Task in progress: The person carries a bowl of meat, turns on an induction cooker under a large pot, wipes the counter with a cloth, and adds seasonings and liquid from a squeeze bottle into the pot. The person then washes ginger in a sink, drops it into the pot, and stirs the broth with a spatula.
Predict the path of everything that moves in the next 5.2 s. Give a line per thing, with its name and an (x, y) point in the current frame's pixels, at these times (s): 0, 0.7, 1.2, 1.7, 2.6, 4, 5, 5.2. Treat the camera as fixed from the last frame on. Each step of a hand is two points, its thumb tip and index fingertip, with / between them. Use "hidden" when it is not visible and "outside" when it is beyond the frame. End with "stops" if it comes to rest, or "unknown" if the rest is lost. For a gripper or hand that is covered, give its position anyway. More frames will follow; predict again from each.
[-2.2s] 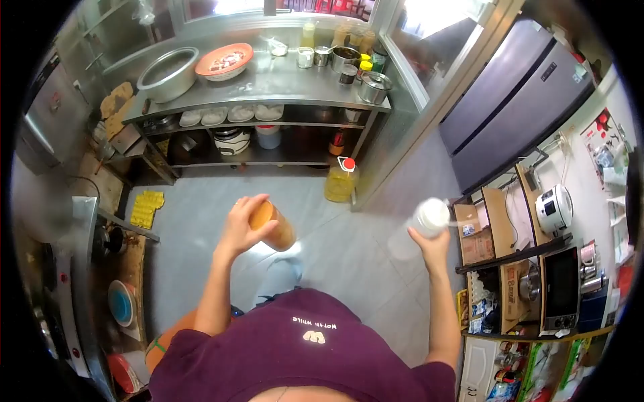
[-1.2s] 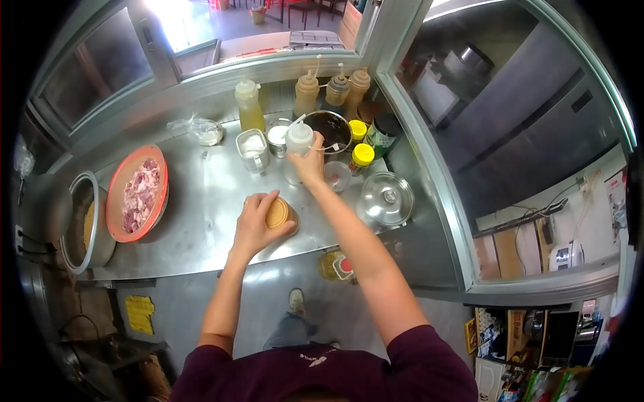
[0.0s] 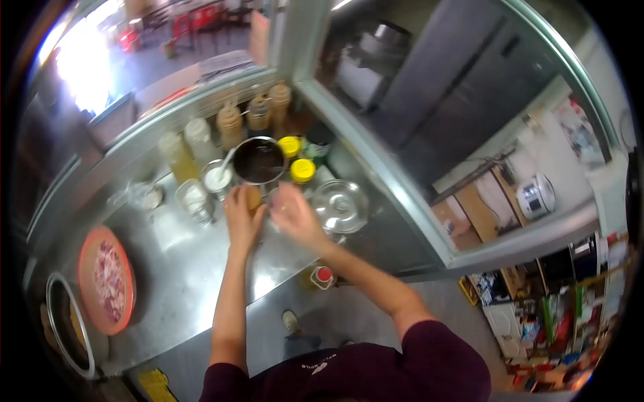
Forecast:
jar with orange lid: (251, 199) (511, 312) hidden hidden hidden hidden hidden hidden
left hand: (260, 208)/(244, 189) (508, 315)/(503, 314) (575, 319)/(575, 316) (538, 334)/(538, 335) (460, 290)/(460, 286) (459, 284)/(458, 282) (457, 286)/(456, 282) (467, 288)/(466, 286)
right hand: (275, 220)/(282, 192) (438, 340)/(438, 339) (473, 332)/(471, 332) (467, 352)/(464, 352) (468, 311)/(466, 311) (467, 283)/(466, 283) (465, 281)/(462, 281) (466, 287)/(464, 288)

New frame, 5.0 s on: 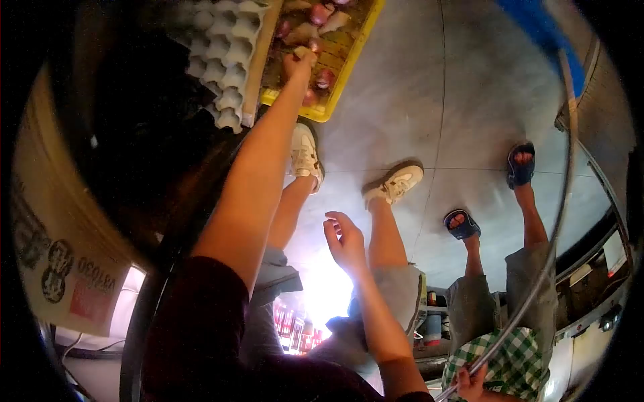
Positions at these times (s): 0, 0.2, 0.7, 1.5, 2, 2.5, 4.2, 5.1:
piece of ginger: (302, 54) (310, 79) (319, 153) (328, 149) (331, 147) hidden hidden hidden
left hand: (309, 54)/(296, 57) (313, 82)/(301, 76) (287, 142)/(317, 145) (282, 268)/(273, 253) (330, 174)/(321, 169) (345, 127)/(337, 118) unknown
right hand: (329, 225)/(330, 217) (347, 209)/(349, 199) (303, 195)/(321, 191) (340, 272)/(350, 260) (363, 301)/(372, 289) (369, 301)/(379, 292) unknown

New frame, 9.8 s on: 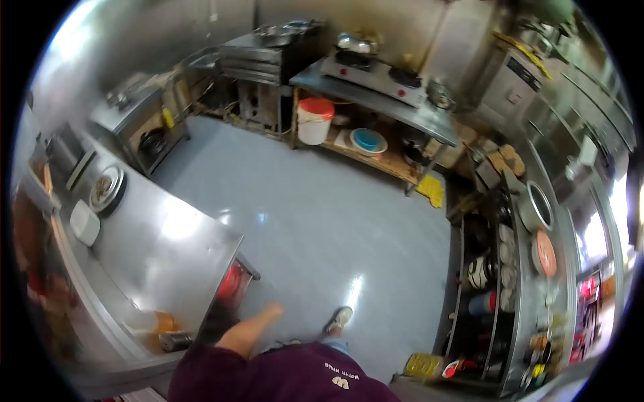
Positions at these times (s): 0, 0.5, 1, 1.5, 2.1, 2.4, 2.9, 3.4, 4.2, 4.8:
left hand: (283, 308)/(282, 307) (305, 226)/(306, 231) (239, 150)/(241, 155) (218, 177)/(217, 180) (183, 116)/(184, 119) (197, 64)/(198, 67) (203, 48)/(203, 52) (209, 49)/(207, 54) (208, 49)/(210, 50) (210, 46)/(211, 48)
right hand: (387, 380)/(387, 382) (376, 205)/(376, 209) (336, 185)/(338, 189) (289, 125)/(291, 128) (230, 92)/(231, 95) (219, 80)/(220, 83) (206, 40)/(206, 41) (213, 40)/(212, 41) (210, 51)/(209, 53) (213, 49)/(210, 53)

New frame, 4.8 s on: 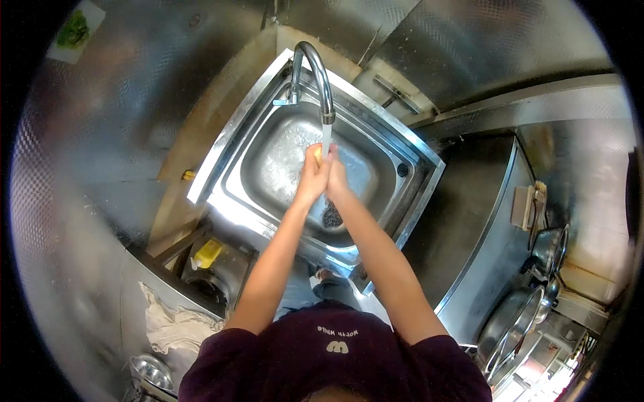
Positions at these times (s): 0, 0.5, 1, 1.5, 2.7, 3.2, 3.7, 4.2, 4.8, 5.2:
piece of ginger: (319, 154) (335, 155) (323, 166) (311, 178) (304, 168) (304, 165) (305, 148) (306, 152) (306, 156) (306, 159)
left hand: (327, 152)/(325, 147) (320, 137)/(335, 149) (295, 150)/(307, 162) (314, 158)/(310, 179) (311, 155)/(316, 166) (314, 152)/(317, 164) (292, 142)/(305, 142) (325, 154)/(321, 149) (315, 152)/(320, 156) (313, 160)/(306, 151)
right hand: (332, 146)/(316, 151) (334, 156)/(337, 151) (301, 159)/(297, 163) (303, 169)/(300, 165) (306, 159)/(301, 165) (311, 161)/(299, 162) (314, 151)/(308, 144) (336, 149)/(328, 147) (322, 147)/(321, 147) (316, 145)/(308, 150)

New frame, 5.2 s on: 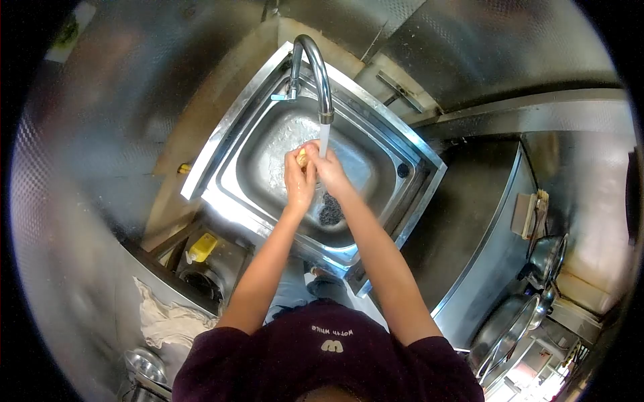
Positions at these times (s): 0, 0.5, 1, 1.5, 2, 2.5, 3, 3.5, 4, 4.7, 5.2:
piece of ginger: (302, 158) (304, 158) (306, 158) (338, 151) (324, 150) (311, 150) (315, 151) (312, 150) (329, 151) (341, 308) hidden
chrome faucet handle: (280, 96) (280, 96) (280, 96) (280, 96) (280, 96) (280, 96) (280, 96) (281, 97) (302, 96) (424, 236) hidden
left hand: (309, 159)/(302, 150) (300, 150)/(317, 153) (298, 149)/(310, 150) (322, 139)/(331, 147) (322, 152)/(320, 156) (300, 140)/(309, 146) (298, 123)/(300, 122) (277, 103)/(271, 98) (292, 104)/(292, 96) (305, 222)/(301, 216) (354, 313)/(350, 310)
right hand: (313, 143)/(304, 149) (317, 156)/(311, 155) (311, 152)/(304, 147) (330, 154)/(332, 138) (334, 140)/(328, 142) (324, 141)/(311, 142) (310, 146)/(306, 153) (319, 134)/(304, 142) (319, 160)/(324, 154) (343, 316)/(351, 305) (397, 392)/(396, 389)

